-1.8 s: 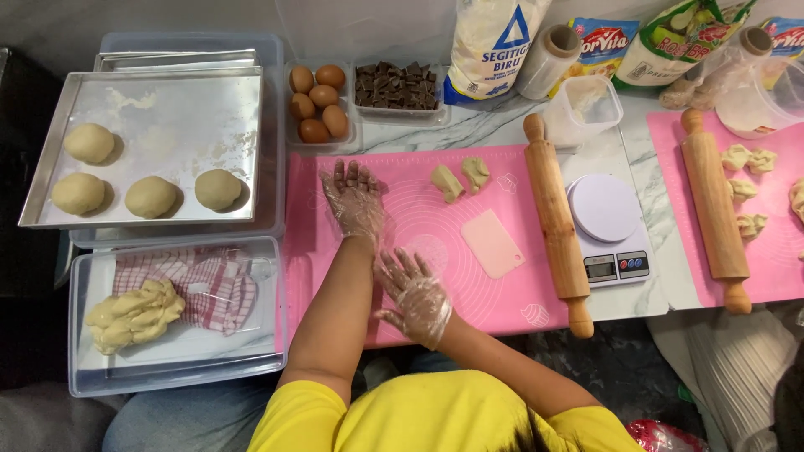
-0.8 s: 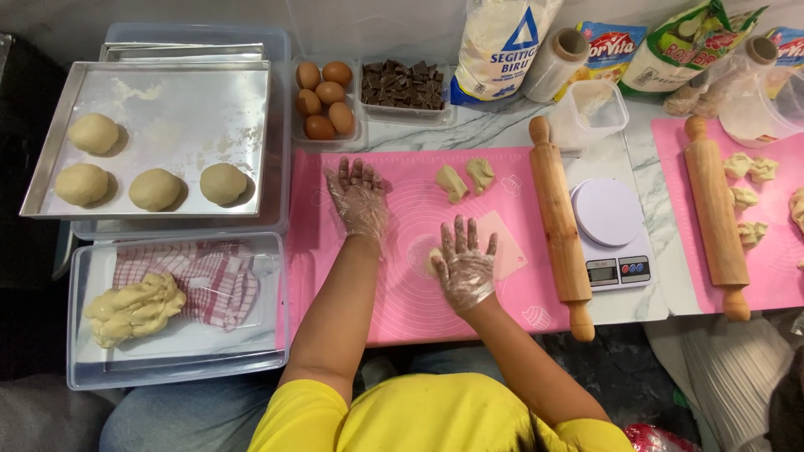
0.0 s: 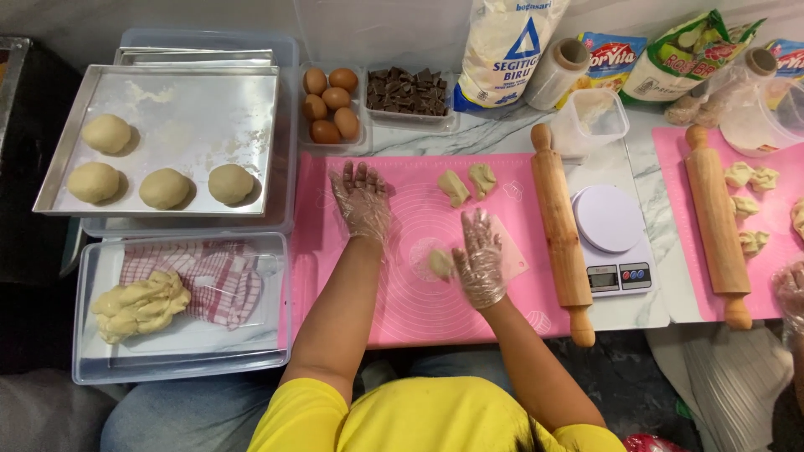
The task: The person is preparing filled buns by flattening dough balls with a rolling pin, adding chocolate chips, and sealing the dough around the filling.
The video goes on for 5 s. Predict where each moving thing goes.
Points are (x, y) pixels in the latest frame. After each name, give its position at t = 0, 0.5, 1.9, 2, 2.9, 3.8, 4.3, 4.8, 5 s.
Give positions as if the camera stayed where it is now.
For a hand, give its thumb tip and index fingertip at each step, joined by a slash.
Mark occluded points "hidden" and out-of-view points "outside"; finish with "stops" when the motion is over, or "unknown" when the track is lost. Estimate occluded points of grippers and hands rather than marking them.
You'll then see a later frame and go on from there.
small dough ball: (440, 264) hidden hidden hidden hidden (470, 254) hidden hidden hidden
right hand: (445, 247)/(458, 212) (397, 300)/(403, 260) (383, 300)/(404, 247) (404, 295)/(427, 246) (420, 249)/(445, 211) (450, 265)/(470, 229) (418, 266)/(438, 219) (418, 244)/(433, 211) (420, 278)/(433, 240)

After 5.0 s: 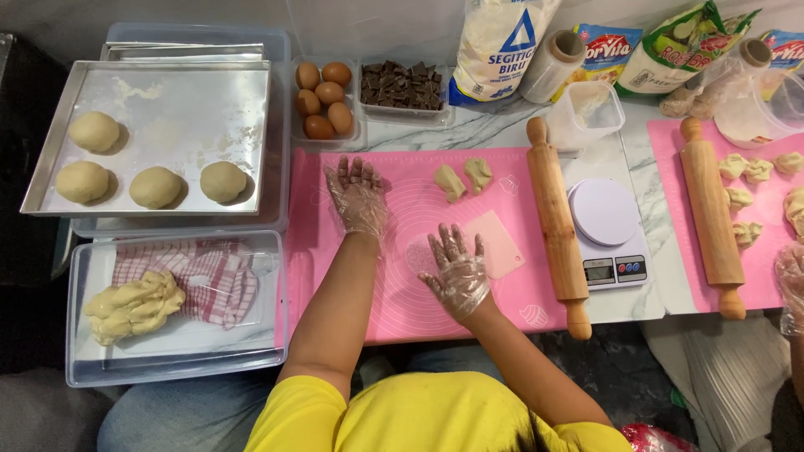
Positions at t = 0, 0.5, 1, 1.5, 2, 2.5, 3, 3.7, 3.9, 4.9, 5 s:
small dough ball: hidden (459, 266) (429, 249) (418, 244) stops
wooden rolling pin: (558, 227) (558, 227) (558, 227) (556, 220) (537, 204) (413, 209) (415, 214) (425, 221) (432, 226) (426, 231) (430, 235)
left hand: (326, 171)/(343, 159) (326, 172)/(344, 160) (327, 170)/(345, 159) (328, 169)/(346, 157) (343, 159)/(359, 148) (371, 157)/(329, 130) (393, 165)/(333, 138) (334, 140)/(358, 127) (409, 184)/(396, 181) (401, 190)/(392, 191) (402, 189)/(396, 192)
right hand: (416, 274)/(430, 235) (449, 265)/(458, 234) (414, 254)/(424, 239) (521, 236)/(553, 209) (527, 251)/(556, 213) (436, 260)/(442, 213) (426, 256)/(438, 214) (429, 256)/(440, 211) (445, 269)/(464, 225) (449, 276)/(465, 247) (452, 278)/(460, 260)

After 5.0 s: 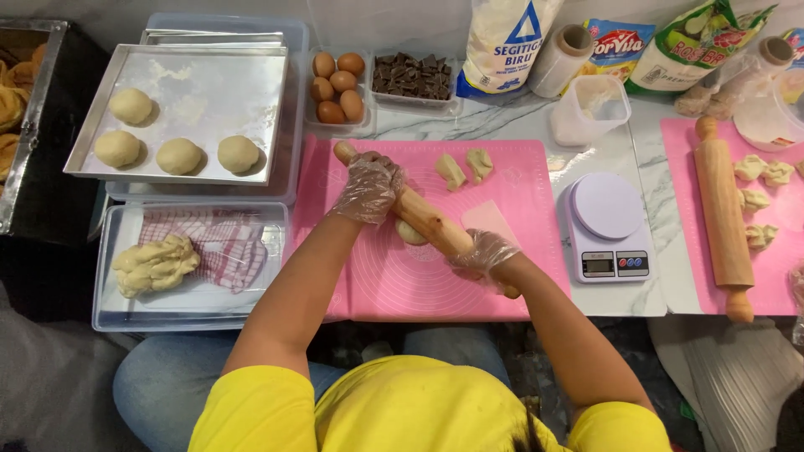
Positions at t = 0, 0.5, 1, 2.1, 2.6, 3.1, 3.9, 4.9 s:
wooden rolling pin: (426, 220) (421, 224) (414, 226) (408, 236) (412, 238) (394, 246) (419, 236) (424, 230)
left hand: (405, 178)/(400, 182) (390, 179)/(388, 184) (393, 177)/(389, 178) (387, 174)/(386, 172) (388, 171)/(388, 167) (377, 164)/(377, 158) (422, 142)/(421, 135) (439, 133)/(437, 124)
right hand: (444, 261)/(455, 246) (440, 268)/(461, 234) (435, 273)/(452, 248) (434, 292)/(450, 257) (429, 296)/(441, 277) (414, 307)/(438, 271) (433, 290)/(455, 256) (431, 293)/(447, 252)

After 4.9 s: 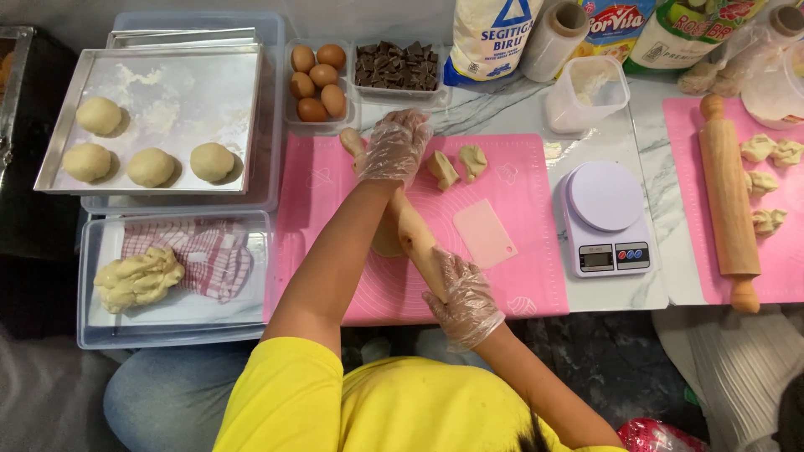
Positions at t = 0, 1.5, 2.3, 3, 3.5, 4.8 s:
wooden rolling pin: (412, 231) (395, 239) (430, 216) (410, 237) (424, 223) (424, 223)
left hand: (424, 127)/(422, 117) (411, 149)/(407, 127) (463, 116)/(465, 95) (421, 138)/(430, 111) (353, 209)/(345, 187) (306, 199)/(284, 161)
right hand: (421, 296)/(437, 252) (421, 314)/(417, 265) (452, 287)/(455, 237) (436, 292)/(431, 255) (509, 197)/(511, 177) (526, 146)/(525, 139)

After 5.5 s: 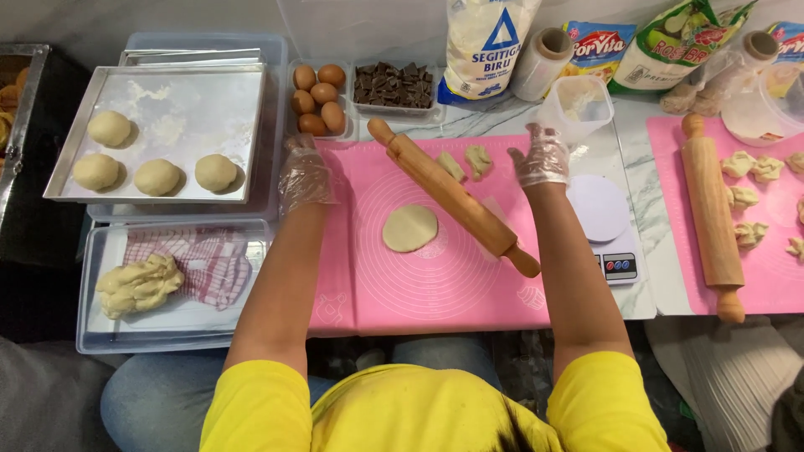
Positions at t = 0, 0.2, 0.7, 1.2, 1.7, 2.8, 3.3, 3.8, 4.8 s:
wooden rolling pin: (451, 196) (447, 194) (450, 169) (525, 198) (529, 196) (534, 211) stops
clear tub of chocolate chunks: (396, 89) (396, 89) (396, 89) (396, 89) (396, 89) (396, 89) (397, 93) (385, 119) (391, 145)
left hand: (341, 175)/(312, 133) (339, 177)/(319, 150) (357, 222)/(348, 209) (353, 223)/(349, 212) (352, 223)/(348, 213) (364, 142)/(360, 138) (365, 147)/(359, 140) (352, 141)/(349, 143) (369, 172)/(357, 147)
right hand: (508, 152)/(526, 132) (459, 222)/(479, 187) (456, 235)/(474, 190) (512, 246)/(543, 205) (514, 238)/(541, 204) (437, 180)/(436, 169) (419, 125)/(420, 117) (410, 145)/(405, 142) (421, 132)/(416, 120)

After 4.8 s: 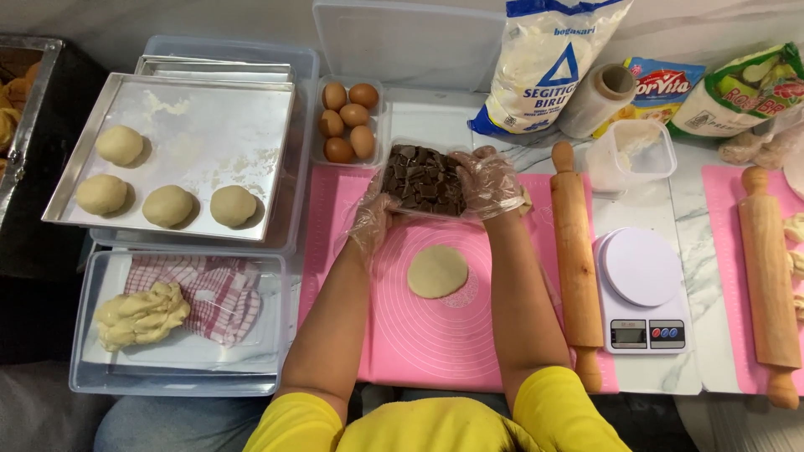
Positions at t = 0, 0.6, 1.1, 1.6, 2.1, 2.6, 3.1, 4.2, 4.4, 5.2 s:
left hand: (395, 203)/(383, 173) (387, 204)/(381, 174) stops
right hand: (457, 168)/(452, 154) (464, 173)/(468, 164) (435, 268)/(435, 257) (437, 256)/(438, 248) (431, 203)/(430, 199) (430, 193)/(430, 185) (426, 257)/(412, 257) (430, 191)/(425, 185) (438, 175)/(434, 165) (457, 177)/(453, 168)

